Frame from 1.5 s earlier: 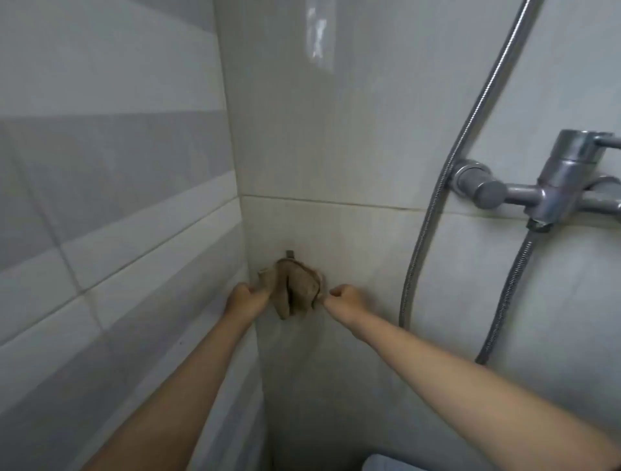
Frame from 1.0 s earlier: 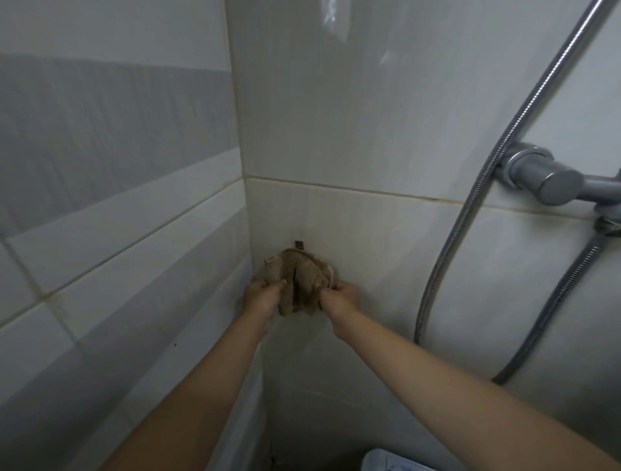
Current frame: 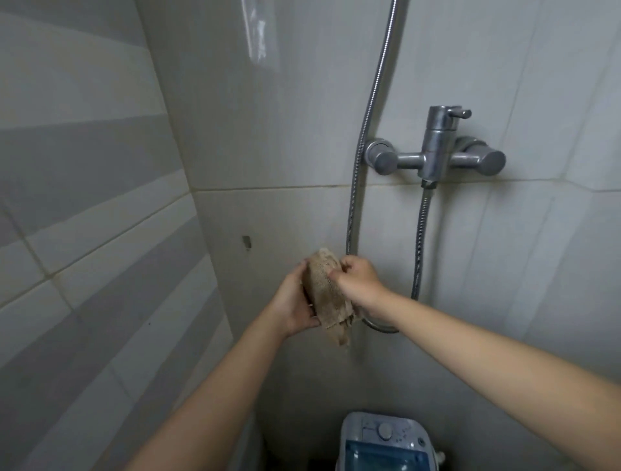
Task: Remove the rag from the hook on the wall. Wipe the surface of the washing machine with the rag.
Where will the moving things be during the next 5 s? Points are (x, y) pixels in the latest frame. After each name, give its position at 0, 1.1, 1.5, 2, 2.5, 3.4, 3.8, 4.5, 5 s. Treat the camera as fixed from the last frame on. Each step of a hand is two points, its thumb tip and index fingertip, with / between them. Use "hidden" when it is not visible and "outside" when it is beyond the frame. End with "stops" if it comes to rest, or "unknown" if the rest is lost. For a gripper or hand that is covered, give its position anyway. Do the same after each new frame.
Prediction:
beige cloth rag: (328, 292) (410, 395) (398, 422) (398, 437) (401, 468) (348, 422) (342, 429) outside outside
left hand: (310, 262)/(335, 279) (400, 395)/(404, 384) (393, 409)/(396, 405) (396, 431)/(391, 413) (393, 462)/(387, 460) outside/(337, 459) outside/(343, 458) outside/(347, 463) outside/(339, 452)
right hand: (329, 271)/(334, 278) (415, 399)/(415, 387) (411, 421)/(400, 410) (398, 437)/(396, 430) outside/(395, 459) (360, 429)/(354, 418) (354, 437)/(347, 424) outside outside

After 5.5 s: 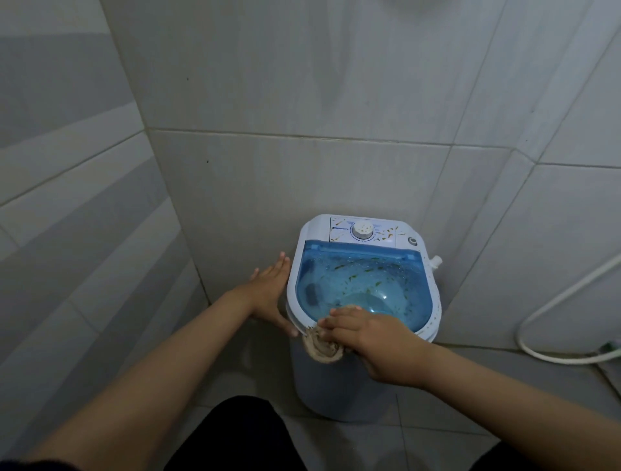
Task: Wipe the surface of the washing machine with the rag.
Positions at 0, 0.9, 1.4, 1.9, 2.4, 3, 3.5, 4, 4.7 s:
beige cloth rag: (323, 345) (424, 250) (406, 227) (419, 254) (423, 286) (414, 322) (354, 335) (371, 238) (381, 227)
left hand: (299, 336)/(290, 255) (338, 336)/(303, 258) (339, 335)/(302, 257) (341, 336)/(303, 259) (341, 335)/(303, 258) (340, 336)/(302, 259) (343, 337)/(302, 260) (340, 334)/(303, 257) (339, 333)/(303, 256)
right hand: (358, 353)/(324, 339) (442, 263)/(428, 248) (416, 242)/(410, 230) (432, 271)/(423, 257) (441, 306)/(430, 284) (451, 377)/(437, 344) (374, 349)/(371, 337) (391, 252)/(375, 239) (401, 238)/(388, 223)

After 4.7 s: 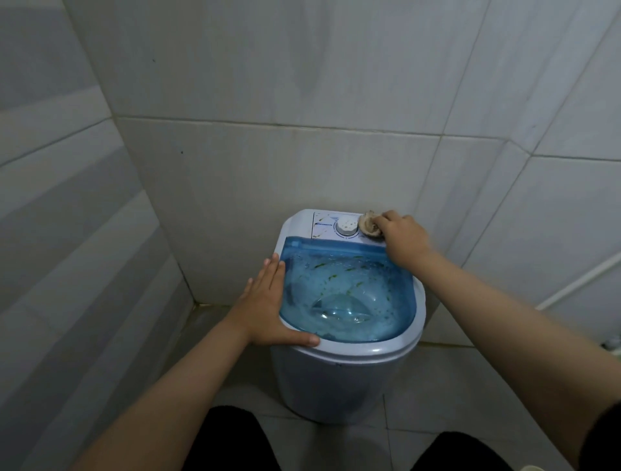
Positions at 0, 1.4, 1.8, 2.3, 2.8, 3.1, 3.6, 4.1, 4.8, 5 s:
beige cloth rag: (371, 224) (361, 217) (361, 230) (362, 242) (353, 204) (335, 216) (339, 227) (363, 215) (307, 218) (305, 225)
right hand: (391, 236)/(378, 221) (375, 227)/(362, 206) (377, 244)/(364, 220) (385, 247)/(366, 242) (367, 206)/(348, 202) (354, 225)/(344, 216) (365, 240)/(346, 224) (371, 217)/(366, 213) (324, 224)/(314, 213) (322, 228)/(311, 220)

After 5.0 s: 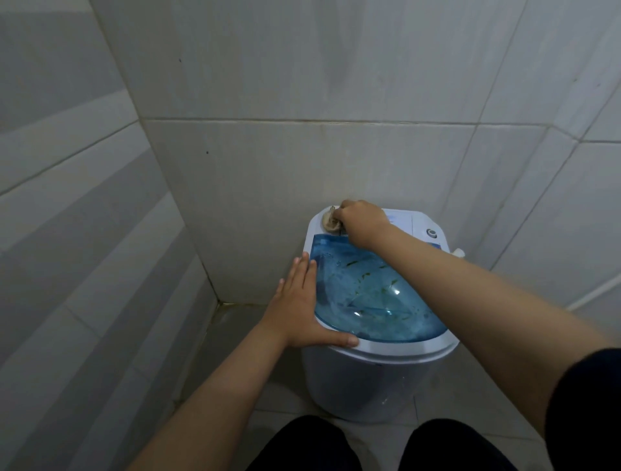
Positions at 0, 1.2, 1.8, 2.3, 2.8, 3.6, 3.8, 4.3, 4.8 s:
beige cloth rag: (333, 221) (310, 223) (328, 255) (348, 299) (374, 234) (376, 268) (384, 285) (407, 247) (401, 256)
left hand: (356, 341)/(315, 255) (357, 340)/(312, 253) (357, 341)/(312, 254) (358, 343)/(313, 257) (366, 331)/(328, 249) (375, 326)/(338, 251) stops
right hand: (351, 225)/(339, 216) (321, 222)/(313, 219) (358, 259)/(331, 251) (375, 302)/(346, 292) (406, 240)/(372, 231) (408, 279)/(382, 266) (414, 293)/(389, 281) (431, 251)/(402, 246) (429, 266)/(404, 251)

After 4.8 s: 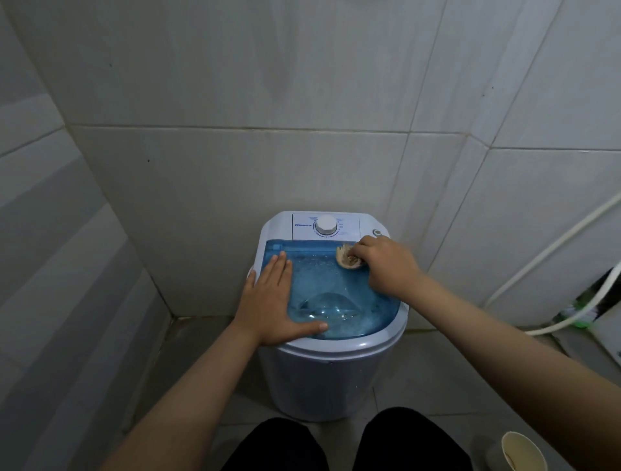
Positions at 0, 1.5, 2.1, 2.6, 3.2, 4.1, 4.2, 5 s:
beige cloth rag: (349, 256) (332, 323) (341, 288) (328, 302) (342, 292) (312, 303) (315, 303) (363, 280)
left hand: (326, 325)/(290, 254) (325, 342)/(289, 256) stops
right hand: (374, 264)/(352, 251) (363, 320)/(337, 322) (373, 291)/(339, 285) (346, 296)/(317, 298) (361, 284)/(337, 299) (333, 300)/(327, 301) (332, 301)/(330, 299) (389, 284)/(375, 273)

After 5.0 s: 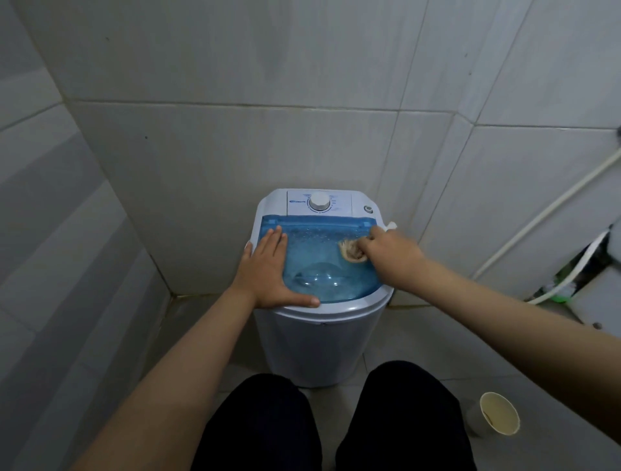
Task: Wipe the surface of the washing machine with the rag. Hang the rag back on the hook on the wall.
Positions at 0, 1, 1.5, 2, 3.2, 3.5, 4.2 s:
beige cloth rag: (353, 251) (359, 194) (344, 154) outside outside hidden outside
left hand: (319, 301)/(286, 230) (338, 205)/(329, 202) (323, 158)/(326, 155) outside outside unknown
right hand: (378, 253)/(365, 244) (359, 199)/(368, 191) (358, 135)/(344, 145) outside unknown

